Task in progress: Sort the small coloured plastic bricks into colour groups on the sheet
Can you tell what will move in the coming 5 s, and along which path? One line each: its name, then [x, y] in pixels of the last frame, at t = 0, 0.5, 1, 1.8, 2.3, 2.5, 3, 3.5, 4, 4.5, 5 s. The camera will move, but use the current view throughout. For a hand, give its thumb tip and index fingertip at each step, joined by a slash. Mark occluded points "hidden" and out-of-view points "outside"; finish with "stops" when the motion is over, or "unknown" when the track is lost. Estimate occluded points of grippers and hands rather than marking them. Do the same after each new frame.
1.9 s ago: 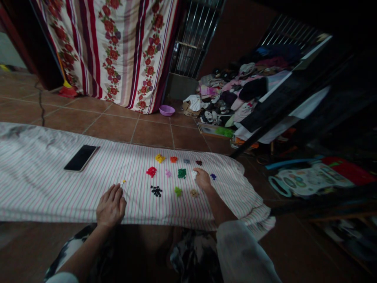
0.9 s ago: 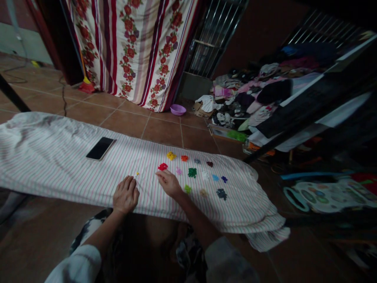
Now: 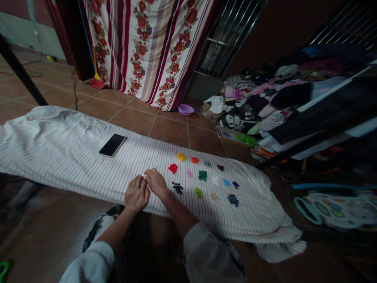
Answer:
small white brick: hidden hidden hidden [150, 180] [200, 179] [214, 180] [220, 179] [219, 179] hidden hidden hidden
right hand: [148, 176]/[144, 175] [148, 176]/[146, 174] [146, 175]/[145, 175] [152, 181]/[149, 181] [198, 182]/[194, 179] [217, 184]/[213, 180] [223, 183]/[218, 178] [223, 184]/[218, 179] [217, 183]/[215, 178] [216, 182]/[214, 176] [218, 181]/[214, 174]

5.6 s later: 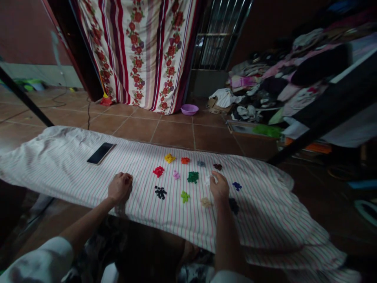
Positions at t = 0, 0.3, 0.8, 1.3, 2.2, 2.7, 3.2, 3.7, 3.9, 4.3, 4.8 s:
small yellow brick: [131, 174] [132, 172] [163, 158] hidden hidden hidden hidden hidden hidden hidden hidden
left hand: [130, 179]/[130, 180] [136, 169]/[136, 172] [164, 157]/[166, 157] [173, 157]/[174, 159] unknown

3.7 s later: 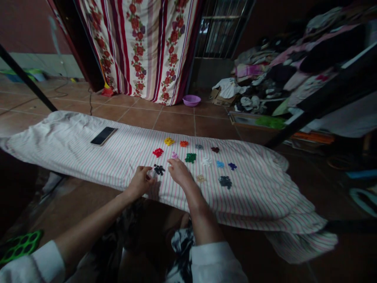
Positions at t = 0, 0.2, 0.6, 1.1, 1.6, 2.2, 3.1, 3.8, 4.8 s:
left hand: [153, 179]/[152, 170] [159, 179]/[155, 166] [159, 175]/[157, 166] [164, 177]/[160, 165] [162, 173]/[160, 168] [161, 171]/[159, 167] stops
right hand: [171, 166]/[167, 162] [169, 172]/[165, 167] [165, 170]/[159, 168] [164, 169]/[159, 167] [169, 168]/[163, 167] [179, 176]/[180, 169] [176, 177]/[174, 172] [173, 175]/[172, 171] [178, 177]/[177, 168]

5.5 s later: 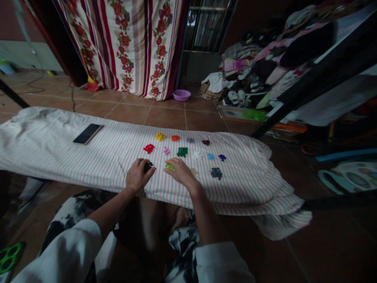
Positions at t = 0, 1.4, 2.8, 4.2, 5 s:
left hand: [153, 168]/[149, 161] [143, 175]/[140, 170] [143, 174]/[140, 169] [135, 165]/[136, 163] [169, 157]/[170, 149]
right hand: [164, 170]/[164, 165] [175, 161]/[169, 156] [150, 168]/[145, 159] [180, 149]/[175, 142] [184, 148]/[179, 141]

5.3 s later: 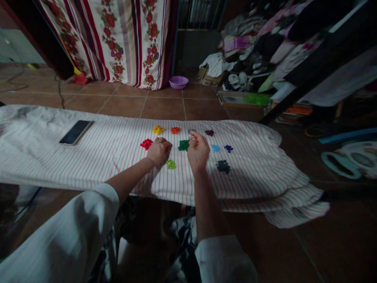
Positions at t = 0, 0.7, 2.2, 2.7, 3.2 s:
left hand: [169, 148]/[170, 150] [169, 148]/[172, 148] [173, 147]/[175, 142] [193, 149]/[193, 144] [188, 151]/[192, 141]
right hand: [196, 140]/[190, 134] [203, 143]/[197, 136] [208, 142]/[203, 135] [210, 142]/[204, 135] [211, 142]/[205, 136]

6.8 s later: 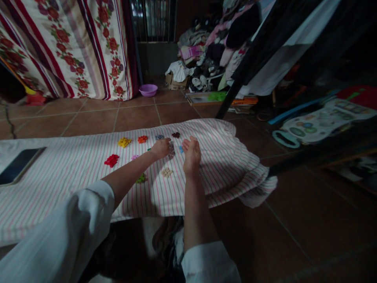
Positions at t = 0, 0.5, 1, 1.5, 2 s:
left hand: [167, 148]/[172, 142] [167, 147]/[171, 145] [182, 151]/[183, 147] [185, 152]/[187, 150] [186, 151]/[186, 148]
right hand: [195, 139]/[188, 136] [209, 141]/[201, 138] unknown

